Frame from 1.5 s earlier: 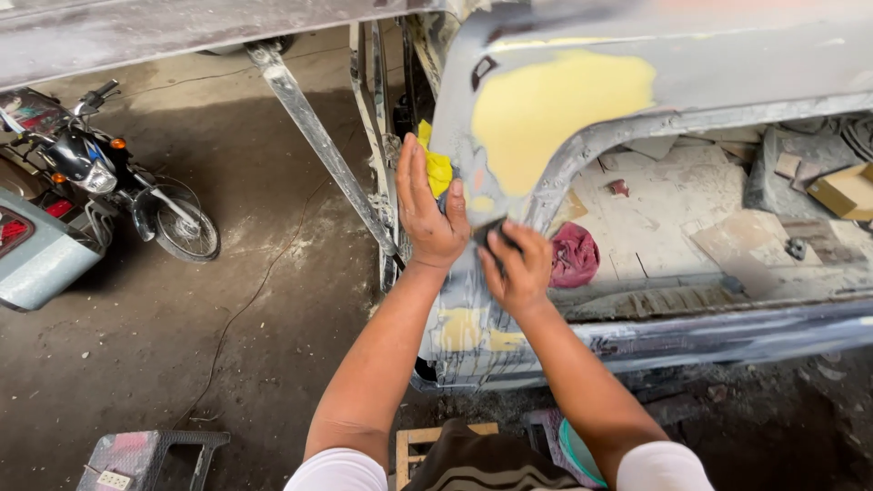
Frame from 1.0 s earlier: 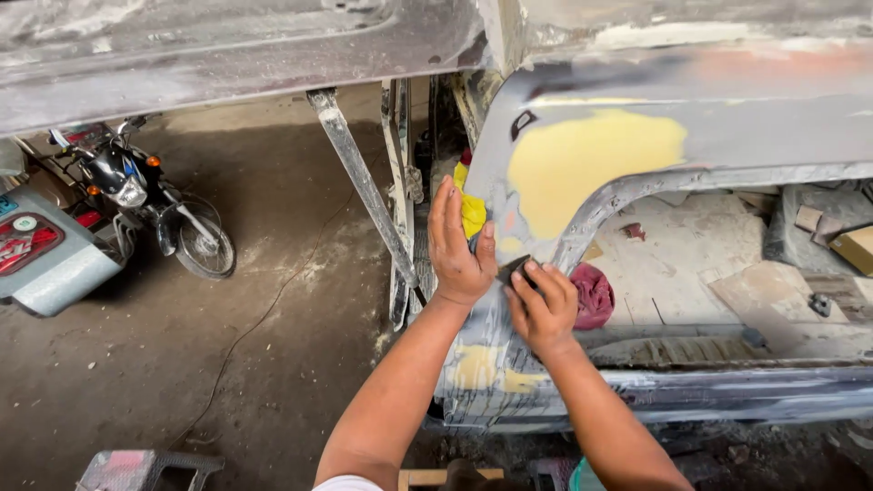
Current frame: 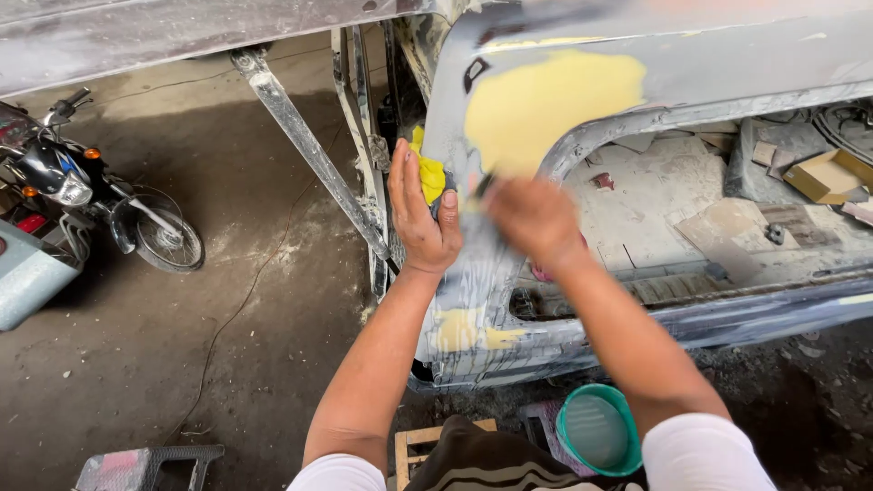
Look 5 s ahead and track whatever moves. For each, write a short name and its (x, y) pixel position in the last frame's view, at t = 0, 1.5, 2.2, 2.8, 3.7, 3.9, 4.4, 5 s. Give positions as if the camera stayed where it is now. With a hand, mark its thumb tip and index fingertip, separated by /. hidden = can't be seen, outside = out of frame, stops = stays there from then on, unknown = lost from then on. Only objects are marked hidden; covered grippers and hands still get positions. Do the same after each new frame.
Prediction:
dark sanding block: (488, 188) (459, 205) (439, 194) (509, 81) (470, 125) (509, 147) (508, 244) (510, 257)
yellow and gray cloth: (428, 175) (411, 206) (410, 205) (413, 211) (418, 209) (434, 189) (540, 170) (557, 174)
left hand: (447, 192)/(412, 153) (400, 202)/(393, 185) (401, 206)/(393, 187) (410, 208)/(394, 190) (417, 210)/(397, 188) (444, 198)/(422, 174) (528, 185)/(538, 172) (534, 209)/(563, 174)
right hand: (504, 207)/(493, 199) (482, 214)/(459, 205) (466, 187)/(443, 172) (500, 128)/(494, 113) (478, 150)/(473, 133) (520, 184)/(504, 173) (491, 255)/(491, 245) (498, 270)/(500, 258)

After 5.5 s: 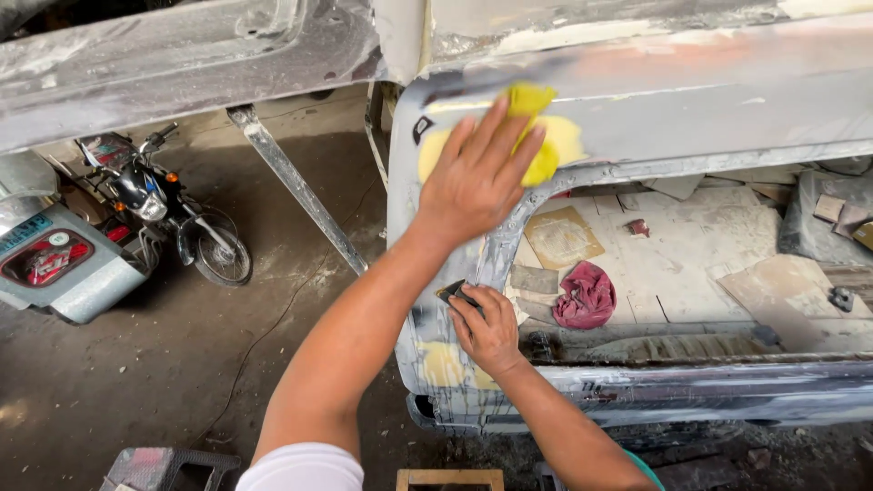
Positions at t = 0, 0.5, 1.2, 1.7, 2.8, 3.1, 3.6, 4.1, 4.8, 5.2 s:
dark sanding block: (457, 293) (492, 177) (469, 171) (487, 169) (495, 150) (495, 148) (496, 149) (471, 230) (501, 196) (484, 207)
yellow and gray cloth: (531, 134) (436, 215) (430, 222) (428, 234) (469, 183) (476, 203) (464, 244) (464, 284) (462, 286) (457, 293)
left hand: (516, 176)/(538, 122) (448, 246)/(433, 210) (441, 254)/(428, 214) (443, 257)/(427, 220) (484, 180)/(479, 140) (477, 182)/(475, 141) (472, 179)/(488, 150) (460, 235)/(477, 211) (482, 216)/(501, 188) (472, 207)/(488, 183)
right hand: (455, 309)/(455, 297) (482, 201)/(481, 178) (487, 184)/(481, 171) (501, 193)/(486, 176) (426, 248)/(471, 230) (441, 213)/(482, 204) (475, 282)/(465, 254) (464, 303)/(464, 279) (463, 308)/(451, 279) (429, 318)/(451, 279)

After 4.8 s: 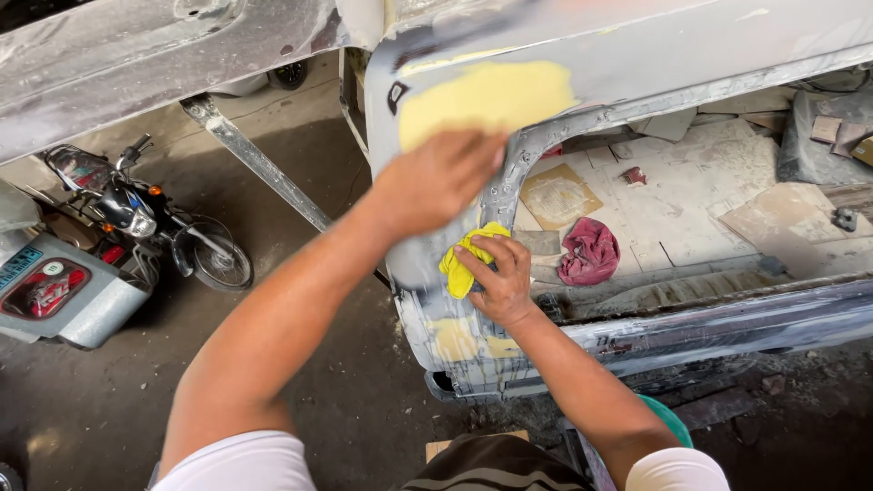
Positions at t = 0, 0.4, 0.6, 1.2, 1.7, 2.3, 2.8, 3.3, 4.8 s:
dark sanding block: (496, 154) (481, 168) (496, 134) (534, 96) (491, 100) (483, 210) (476, 211) (483, 114) (465, 161)
left hand: (480, 178)/(496, 145) (468, 171)/(482, 142) (473, 161)/(484, 132) (513, 129)/(522, 95) (495, 151)/(502, 116) (478, 222)/(488, 198) (458, 217)/(471, 191) (471, 155)/(477, 125) (455, 185)/(458, 158)
right hand: (474, 280)/(457, 252) (441, 295)/(457, 252) (449, 288)/(456, 255) (451, 286)/(454, 258) (454, 286)/(457, 259) stops

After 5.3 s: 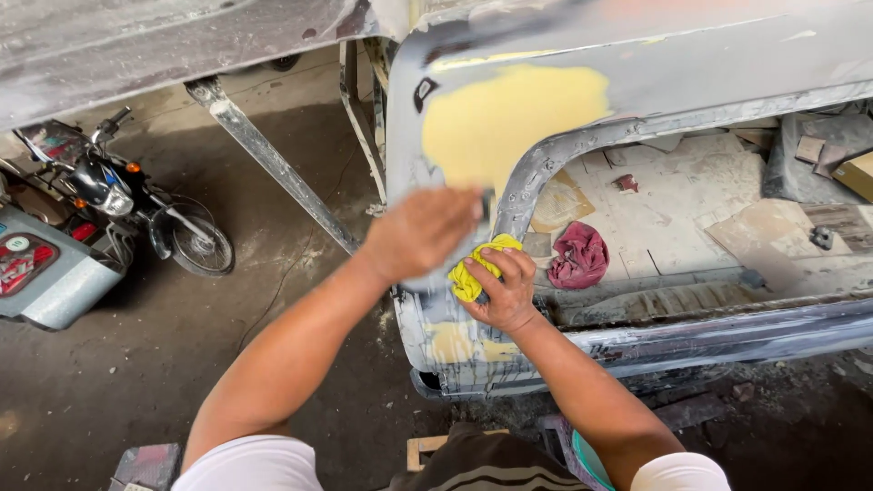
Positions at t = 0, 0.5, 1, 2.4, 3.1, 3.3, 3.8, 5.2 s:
dark sanding block: (482, 206) (491, 233) (449, 204) (395, 203) (405, 127) (396, 224) (418, 207) (444, 235)
left hand: (468, 209)/(474, 190) (481, 231)/(498, 206) (452, 211)/(447, 196) (420, 210)/(398, 193) (428, 155)/(405, 131) (421, 221)/(400, 205) (439, 213)/(423, 197) (445, 239)/(442, 221)

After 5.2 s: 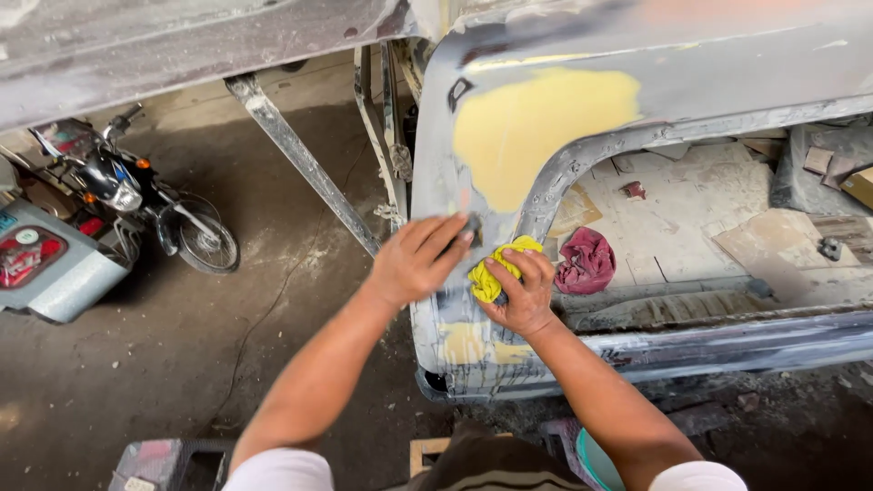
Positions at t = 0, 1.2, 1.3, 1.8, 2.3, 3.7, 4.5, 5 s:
dark sanding block: (467, 230) (532, 138) (514, 231) (518, 240) (526, 224) (536, 161) (541, 159) (536, 164)
yellow and gray cloth: (499, 269) (498, 275) (499, 278) (494, 286) stops
left hand: (467, 235)/(466, 217) (521, 193)/(528, 163) (503, 240)/(516, 215) (506, 246)/(521, 221) (506, 247)/(517, 219) (515, 213)/(517, 191) (523, 208)/(536, 181) (509, 196)/(520, 169)
right hand: (477, 290)/(488, 264) (477, 297)/(487, 271) (476, 300)/(485, 273) (484, 308)/(482, 280) stops

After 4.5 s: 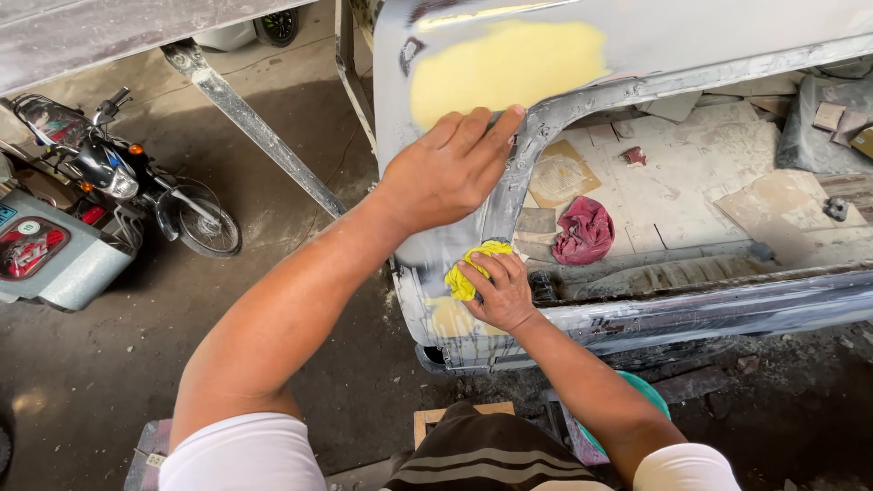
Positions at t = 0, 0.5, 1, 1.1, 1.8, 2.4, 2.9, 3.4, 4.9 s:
dark sanding block: (502, 130) (493, 135) (464, 211) (466, 223) (450, 165) (451, 227) (441, 208) (427, 213) (382, 221)
yellow and gray cloth: (472, 270) (473, 269) (474, 269) (475, 271) (476, 271) (479, 276) (480, 279) (479, 276) (378, 148)
left hand: (487, 182)/(498, 153) (470, 171)/(477, 142) (448, 216)/(454, 201) (444, 222)/(451, 207) (436, 189)/(441, 167) (439, 233)/(448, 216) (447, 213)/(436, 200) (442, 220)/(430, 211) (400, 231)/(378, 220)
right hand: (466, 291)/(461, 266) (466, 292)/(461, 266) (467, 291)/(461, 266) (467, 289)/(462, 266) (466, 293)/(462, 267) (468, 296)/(466, 271) (468, 299)/(467, 272) (467, 297)/(466, 271) (330, 141)/(358, 140)

